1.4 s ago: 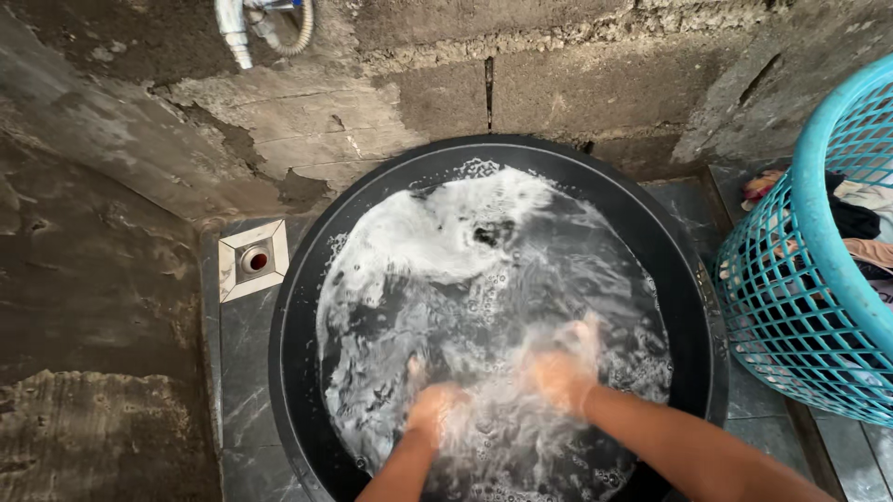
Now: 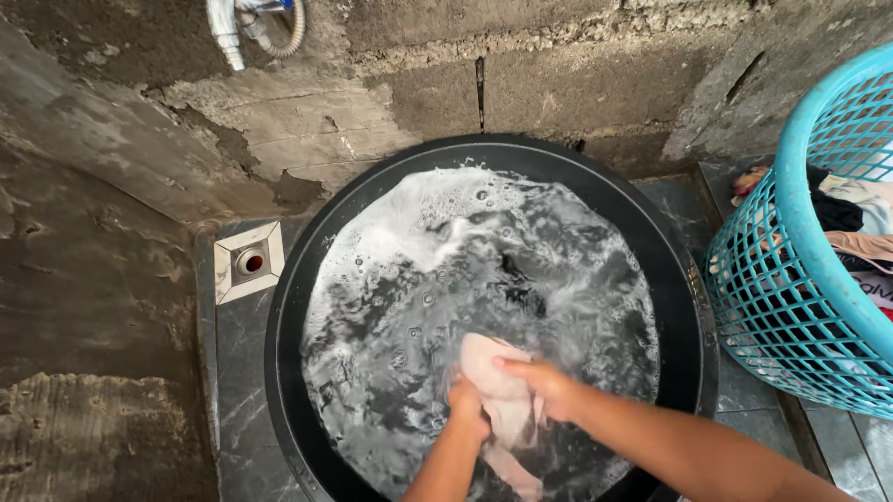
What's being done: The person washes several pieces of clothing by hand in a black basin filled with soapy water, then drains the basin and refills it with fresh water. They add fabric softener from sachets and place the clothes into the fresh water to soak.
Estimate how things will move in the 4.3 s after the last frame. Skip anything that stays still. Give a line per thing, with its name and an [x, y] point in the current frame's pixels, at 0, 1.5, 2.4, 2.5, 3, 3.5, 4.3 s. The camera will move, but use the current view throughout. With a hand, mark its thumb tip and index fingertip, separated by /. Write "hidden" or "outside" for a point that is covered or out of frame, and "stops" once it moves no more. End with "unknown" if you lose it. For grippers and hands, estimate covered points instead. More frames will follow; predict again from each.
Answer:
pale pink garment: [502, 390] [494, 376] [500, 389] [494, 356] [467, 285] [488, 271] [503, 252]
left hand: [460, 367]/[486, 364] [461, 360]/[488, 365] [463, 362]/[491, 358] [442, 333]/[476, 325] [423, 261]/[444, 256] [417, 247]/[456, 234] [455, 272]/[490, 252]
right hand: [500, 368]/[500, 360] [504, 350]/[492, 351] [494, 367]/[484, 366] [492, 341]/[482, 333] [477, 286]/[468, 241] [482, 267]/[490, 234] [481, 273]/[485, 251]

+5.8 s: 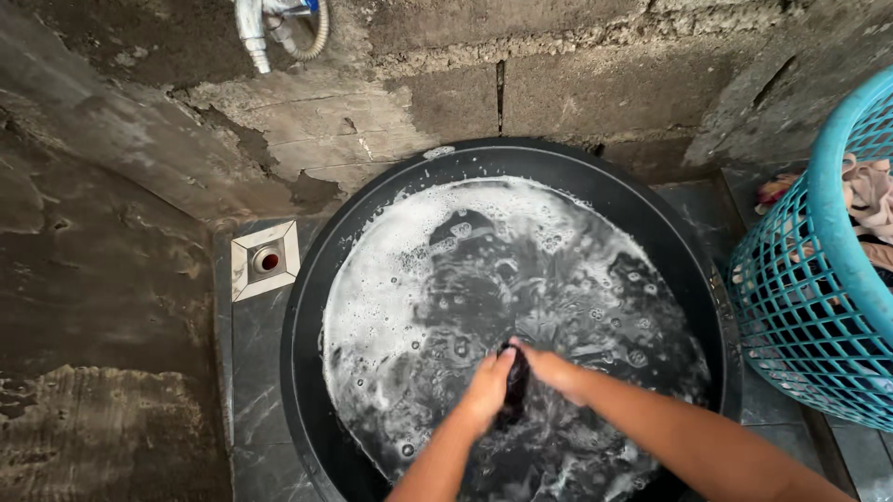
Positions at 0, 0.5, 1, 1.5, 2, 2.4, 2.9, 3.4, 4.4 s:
small black garment: [515, 382] [507, 385] [514, 354] [529, 389] [527, 381] [567, 349] [565, 345] [563, 340] [863, 210]
large black basin: [511, 351] [511, 351] [511, 351] [511, 351] [511, 351] [511, 351] [511, 351] [511, 351] [487, 361]
left hand: [511, 355]/[521, 362] [471, 381]/[471, 378] [478, 348]/[488, 347] [497, 387]/[493, 381] [512, 356]/[525, 357] [408, 320]/[382, 302] [541, 337]/[536, 313] [450, 411]/[436, 396] [608, 397]/[613, 398]
right hand: [515, 341]/[511, 356] [534, 398]/[555, 379] [538, 342]/[536, 333] [544, 362]/[550, 357] [524, 347]/[516, 353] [545, 334]/[549, 335] [557, 426]/[574, 413] [539, 328]/[565, 350] [681, 328]/[719, 290]

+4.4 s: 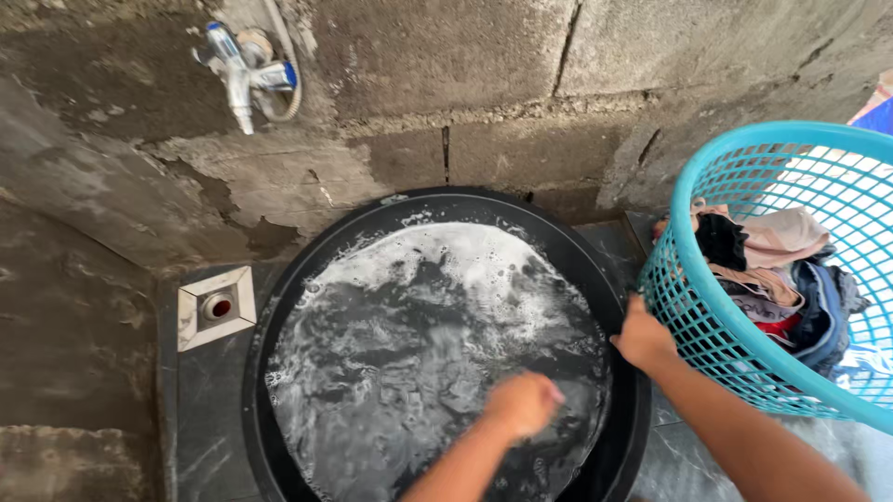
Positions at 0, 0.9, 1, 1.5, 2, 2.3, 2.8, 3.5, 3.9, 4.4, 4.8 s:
large black basin: [446, 376] [446, 383] [443, 385] [429, 375] [387, 385] [401, 369] [370, 405] [365, 409] [399, 387] [447, 355] [422, 338]
left hand: [552, 402]/[557, 403] [618, 451]/[605, 404] [617, 449]/[606, 405] [600, 435]/[599, 406] [548, 429]/[545, 397] [541, 431]/[542, 376] [516, 431]/[496, 387] [421, 392]/[408, 342] [454, 354]/[431, 318] [384, 366]/[377, 304] [326, 416]/[319, 330]
right hand: [612, 339]/[641, 304] [620, 368]/[643, 363] [619, 361]/[637, 358] [604, 333]/[615, 326] [582, 386]/[579, 378] [570, 356]/[560, 345] [506, 330]/[518, 340] [409, 276]/[438, 274] [419, 235]/[442, 235] [332, 229]/[358, 237] [223, 263]/[257, 279]

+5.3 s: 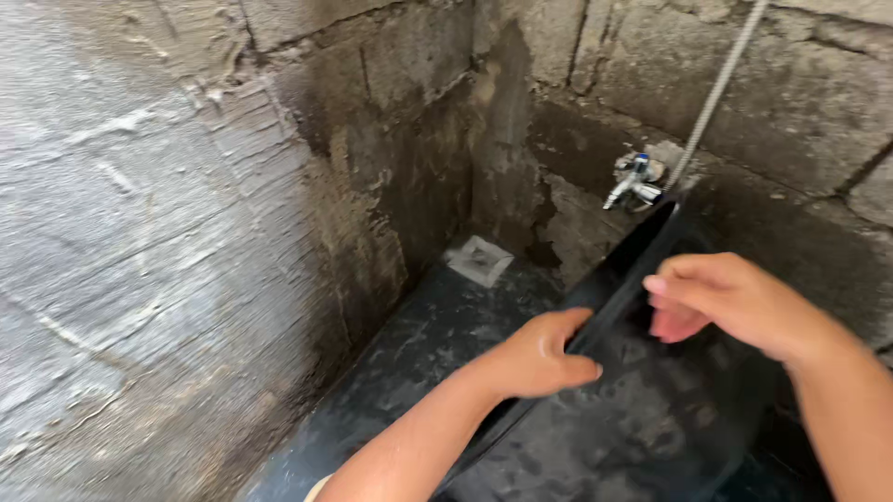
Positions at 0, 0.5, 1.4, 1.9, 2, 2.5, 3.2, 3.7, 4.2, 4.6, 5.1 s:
large black basin: [621, 383] [553, 400] [529, 370] [529, 370] [529, 370] [534, 404] [445, 304] [446, 286] [485, 388] [577, 400] [482, 354]
chrome faucet lever with blue cap: [639, 165] [639, 165] [640, 159] [660, 173] stops
left hand: [586, 374]/[598, 341] [494, 500]/[512, 477] [472, 439]/[479, 433] [556, 284]/[567, 290] [551, 278]/[558, 287] [424, 315]/[429, 283] [380, 207]/[371, 176] [377, 212]/[365, 176] [347, 282]/[320, 272] [402, 365]/[384, 356] [374, 231]/[369, 234]
right hand: [657, 276]/[665, 303] [642, 236]/[656, 197] [653, 176]/[651, 146] [578, 270]/[573, 266] [580, 274]/[576, 270] [638, 438]/[679, 424] [573, 425]/[576, 415] [572, 426]/[577, 410] [660, 418]/[668, 413] [750, 412]/[762, 394] [627, 434]/[649, 418]

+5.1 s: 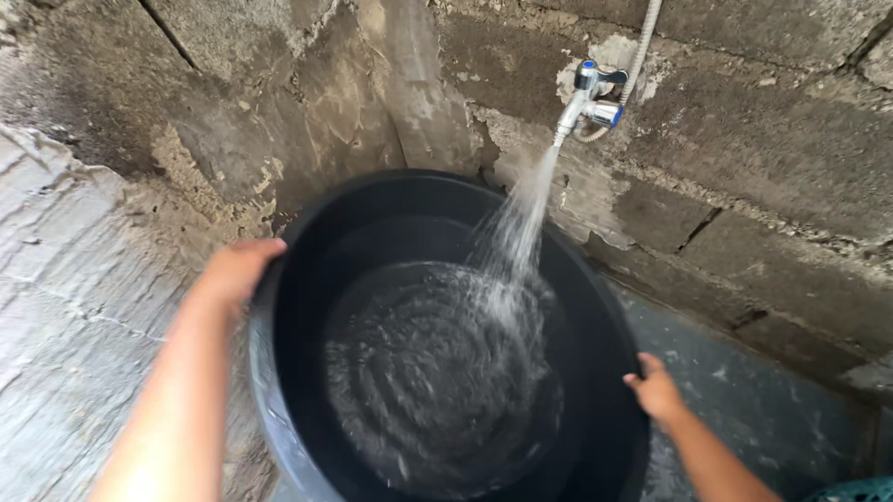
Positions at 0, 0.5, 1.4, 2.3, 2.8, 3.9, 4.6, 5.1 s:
large black basin: [446, 349] [364, 360] [509, 379] [546, 390] [546, 390] hidden hidden hidden
left hand: [278, 247]/[277, 248] [255, 158]/[250, 170] [315, 302]/[312, 312] [505, 254]/[513, 252] outside unknown
right hand: [623, 370]/[641, 347] [525, 440]/[523, 425] [675, 373]/[682, 340] [660, 291]/[663, 291] outside unknown

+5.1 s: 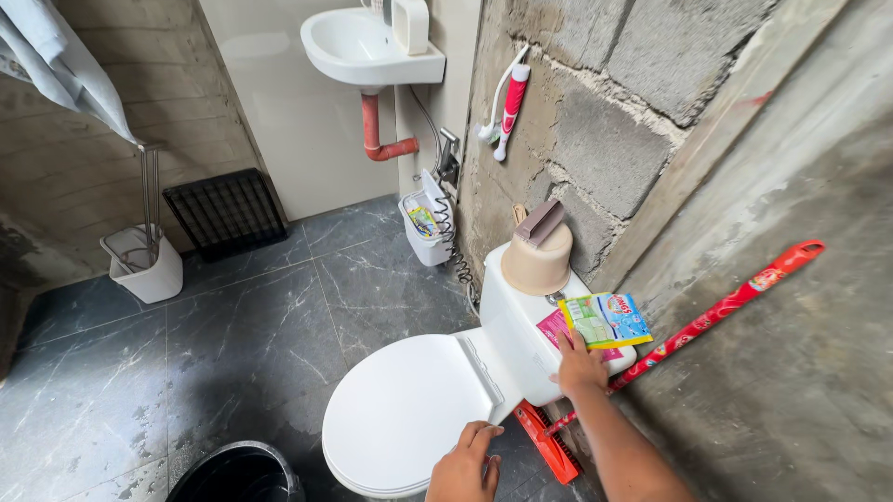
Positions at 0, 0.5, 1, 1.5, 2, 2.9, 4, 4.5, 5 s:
pink Downy fabric softener sachets: [567, 333] [553, 346] [578, 344] [681, 474] outside hidden hidden hidden hidden
left hand: [493, 466]/[496, 435] [496, 485]/[500, 458] [501, 488]/[507, 464] [675, 489]/[650, 416] outside unknown
right hand: [554, 380]/[564, 336] [569, 372]/[567, 368] [600, 327]/[605, 323] [722, 437]/[708, 426] outside unknown

